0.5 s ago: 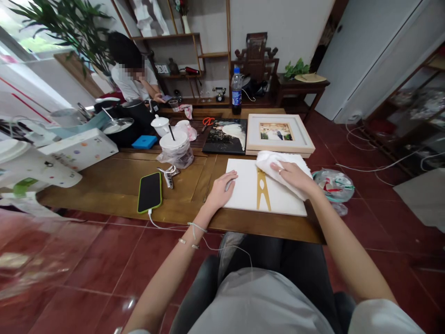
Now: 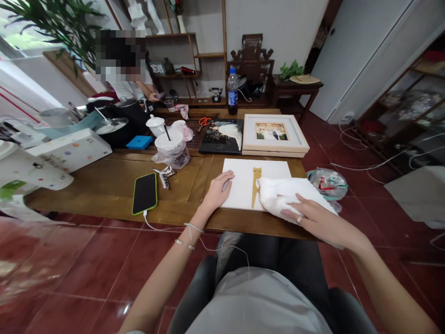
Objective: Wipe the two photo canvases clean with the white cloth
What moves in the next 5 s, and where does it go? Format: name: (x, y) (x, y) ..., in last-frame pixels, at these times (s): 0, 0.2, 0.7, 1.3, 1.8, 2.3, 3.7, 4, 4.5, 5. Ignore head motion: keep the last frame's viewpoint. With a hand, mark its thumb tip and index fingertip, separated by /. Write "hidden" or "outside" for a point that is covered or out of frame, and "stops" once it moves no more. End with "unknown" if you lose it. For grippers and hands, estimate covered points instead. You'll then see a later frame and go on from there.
white folded cloth: (292, 199) (292, 193) (289, 185) (294, 195) (284, 181) (284, 187) (260, 171) (251, 180) (279, 178) (289, 184)
left hand: (232, 182)/(237, 177) (232, 182)/(238, 178) (232, 182)/(238, 178) (232, 182)/(238, 178) (232, 182)/(238, 178) (232, 182)/(238, 178) (230, 180)/(237, 178) (223, 176)/(228, 176) (232, 183)/(237, 178) (233, 184)/(237, 178)
right hand: (288, 214)/(280, 210) (283, 197)/(276, 192) (270, 198)/(264, 192) (280, 208)/(273, 203) (265, 190)/(260, 186) (268, 201)/(261, 198) (241, 179)/(236, 175) (238, 203)/(233, 203) (267, 188)/(261, 184) (276, 200)/(271, 199)

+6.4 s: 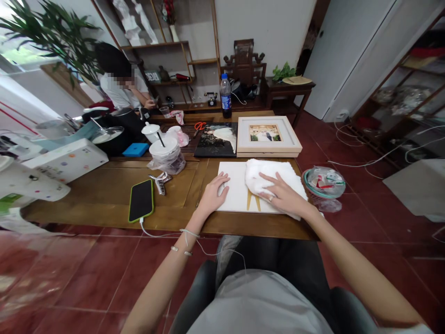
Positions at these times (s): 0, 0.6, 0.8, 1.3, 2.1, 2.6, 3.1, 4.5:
white folded cloth: (275, 184) (268, 189) (266, 200) (262, 174) (257, 182) (253, 185) (255, 184) (243, 170)
right hand: (262, 194)/(255, 195) (257, 209)/(248, 211) (258, 225)/(246, 226) (243, 177)/(240, 175) (246, 195)/(243, 196) (241, 204)/(235, 204) (244, 199)/(241, 197) (230, 169)/(230, 177)

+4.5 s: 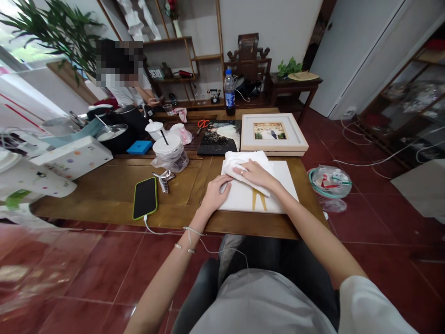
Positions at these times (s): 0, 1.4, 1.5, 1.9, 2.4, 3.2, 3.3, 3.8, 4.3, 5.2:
white folded cloth: (247, 169) (285, 176) (284, 173) (281, 195) (268, 180) (265, 174) (255, 175) (275, 184) (282, 177) (331, 202)
white couple portrait canvas: (257, 186) (257, 186) (257, 186) (257, 186) (257, 186) (257, 186) (257, 186) (258, 187) (256, 182) (284, 173)
left hand: (231, 184)/(236, 180) (234, 186)/(236, 175) (234, 186)/(237, 176) (234, 186)/(236, 176) (234, 186)/(237, 175) (233, 185)/(236, 175) (228, 182)/(233, 172) (224, 182)/(224, 173) (211, 167)/(216, 166) (233, 214)/(231, 199)
right hand: (234, 168)/(234, 176) (271, 169)/(269, 178) (266, 172)/(263, 174) (264, 211)/(259, 209) (245, 195)/(243, 192) (244, 182)/(241, 179) (235, 190)/(233, 188) (276, 192)/(272, 198) (269, 190)/(264, 191) (301, 187)/(303, 178)

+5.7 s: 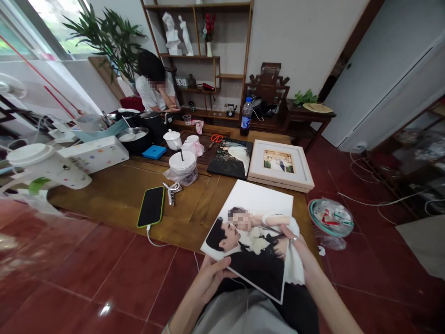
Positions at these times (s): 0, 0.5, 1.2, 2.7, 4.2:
white folded cloth: (294, 255) (316, 215) (297, 226) stops
white couple portrait canvas: (252, 236) (228, 220) (232, 172) (228, 155) (229, 160)
dark wedding photo canvas: (232, 158) (232, 158) (232, 158) (219, 174) (202, 229)
left hand: (232, 257)/(227, 240) (208, 242)/(202, 222) (218, 192)/(216, 183) (227, 177)/(221, 176) (181, 257)/(178, 249)
right hand: (280, 224)/(275, 219) (308, 243)/(323, 259) (233, 199)/(236, 191) (239, 169)/(240, 164) (235, 164)/(232, 164)

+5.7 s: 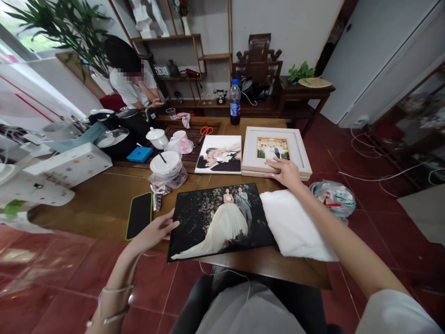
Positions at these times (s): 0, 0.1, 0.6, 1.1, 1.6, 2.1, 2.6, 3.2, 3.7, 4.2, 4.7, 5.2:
white folded cloth: (296, 225) (296, 225) (296, 225) (307, 225) (316, 226) (284, 224) (286, 223) (297, 218) (298, 213) (297, 216) (297, 212) (291, 216)
dark wedding photo canvas: (221, 221) (223, 220) (227, 216) (248, 218) stops
left hand: (182, 222)/(182, 211) (184, 220)/(185, 209) (191, 207)/(191, 205) (215, 163)/(203, 158) (216, 162)/(206, 156) (208, 192)/(204, 182) (208, 211)/(198, 195) (219, 208)/(212, 194) (218, 209)/(211, 194) (214, 213)/(212, 198) (217, 215)/(217, 200) (227, 219)/(228, 203)

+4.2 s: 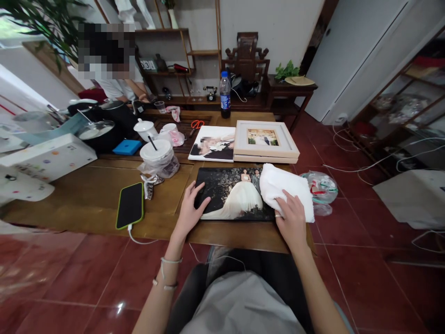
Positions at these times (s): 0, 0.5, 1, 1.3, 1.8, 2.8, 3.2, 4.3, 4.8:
white folded cloth: (286, 192) (285, 191) (280, 194) (280, 195) (280, 197) (274, 211) (275, 189) (275, 182) (272, 192)
left hand: (208, 197)/(205, 183) (211, 198)/(211, 184) (221, 201)/(222, 186) (220, 199)/(224, 186) (217, 195)/(221, 182) (219, 197)/(222, 183) (219, 198)/(222, 183) (220, 200)/(223, 186) (222, 201)/(223, 187)
right hand: (280, 210)/(272, 198) (282, 211)/(273, 201) (281, 219)/(271, 211) (279, 218)/(270, 210) (278, 218)/(269, 208) (278, 238)/(263, 229) (278, 208)/(266, 199) (273, 201)/(261, 190) (278, 213)/(264, 204)

